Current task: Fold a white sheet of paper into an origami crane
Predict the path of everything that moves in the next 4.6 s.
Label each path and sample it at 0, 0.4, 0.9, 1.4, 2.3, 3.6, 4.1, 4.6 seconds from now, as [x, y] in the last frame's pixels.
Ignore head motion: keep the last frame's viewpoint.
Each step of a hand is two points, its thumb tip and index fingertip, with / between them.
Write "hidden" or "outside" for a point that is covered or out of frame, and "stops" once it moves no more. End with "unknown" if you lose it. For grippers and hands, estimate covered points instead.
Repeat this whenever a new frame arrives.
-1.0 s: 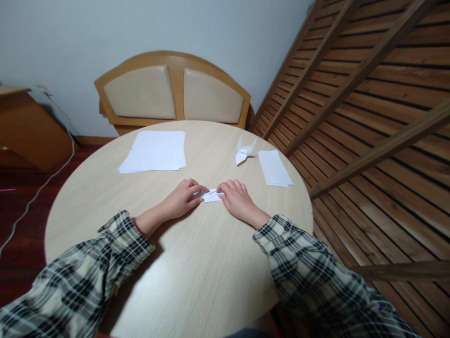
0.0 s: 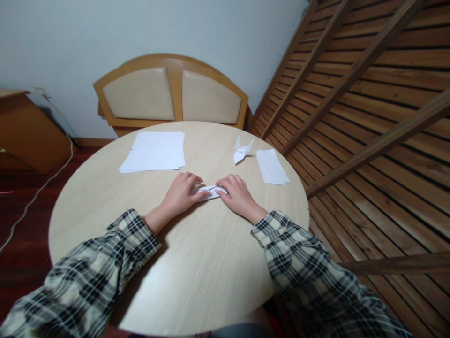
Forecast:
partly folded white origami paper: [211, 192] [212, 190] [212, 186] [205, 171] [205, 170] [204, 174] [206, 177] [208, 177]
left hand: [208, 192]/[203, 184] [211, 197]/[208, 190] [207, 194]/[206, 186] [209, 181]/[204, 179] [211, 180]/[204, 177] [213, 182]/[208, 174] [205, 173]/[213, 178] [206, 176]/[207, 186]
right hand: [217, 190]/[216, 187] [218, 192]/[214, 184] [218, 186]/[214, 173] [218, 168]/[223, 162] [209, 177]/[213, 176] [208, 176]/[213, 174] [208, 175]/[212, 179] [207, 177]/[208, 179]

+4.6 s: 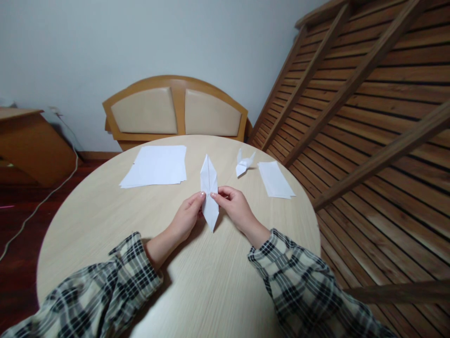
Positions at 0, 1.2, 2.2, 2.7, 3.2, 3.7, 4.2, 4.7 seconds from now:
partly folded white origami paper: [210, 193] [211, 195] [208, 194] [209, 193] [210, 191] [216, 182] stops
left hand: [208, 193]/[209, 203] [207, 194]/[205, 207] [209, 198]/[212, 200] [208, 199]/[212, 202] [208, 200]/[213, 203] [209, 201]/[215, 184] [207, 200]/[210, 181] [212, 203]/[209, 179]

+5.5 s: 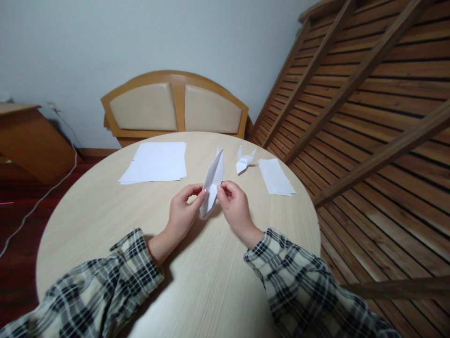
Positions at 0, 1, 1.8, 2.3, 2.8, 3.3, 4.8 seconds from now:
partly folded white origami paper: [212, 185] [211, 185] [211, 186] [213, 191] [215, 198] [217, 206] [217, 218]
left hand: [206, 192]/[207, 189] [207, 191]/[207, 191] [205, 191]/[209, 194] [209, 194]/[213, 196] [213, 198]/[211, 208] [218, 203]/[217, 212] [227, 224]/[219, 227]
right hand: [217, 188]/[216, 192] [213, 189]/[214, 192] [212, 189]/[214, 191] [212, 187]/[214, 192] [211, 190]/[212, 192] [219, 181]/[213, 185] [234, 172]/[224, 187]

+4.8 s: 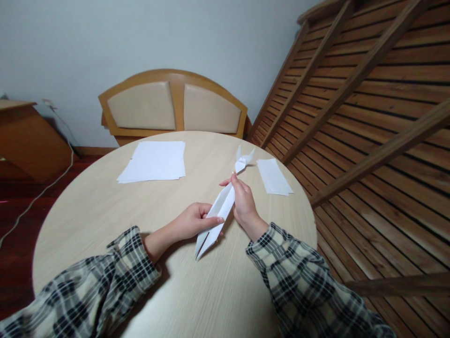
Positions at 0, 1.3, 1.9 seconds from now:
partly folded white origami paper: [216, 217] [197, 191] [198, 192]
left hand: [226, 223]/[218, 225] [202, 186]/[198, 197] [202, 186]/[199, 199]
right hand: [233, 171]/[222, 186] [196, 198]/[205, 214] [194, 205]/[202, 214]

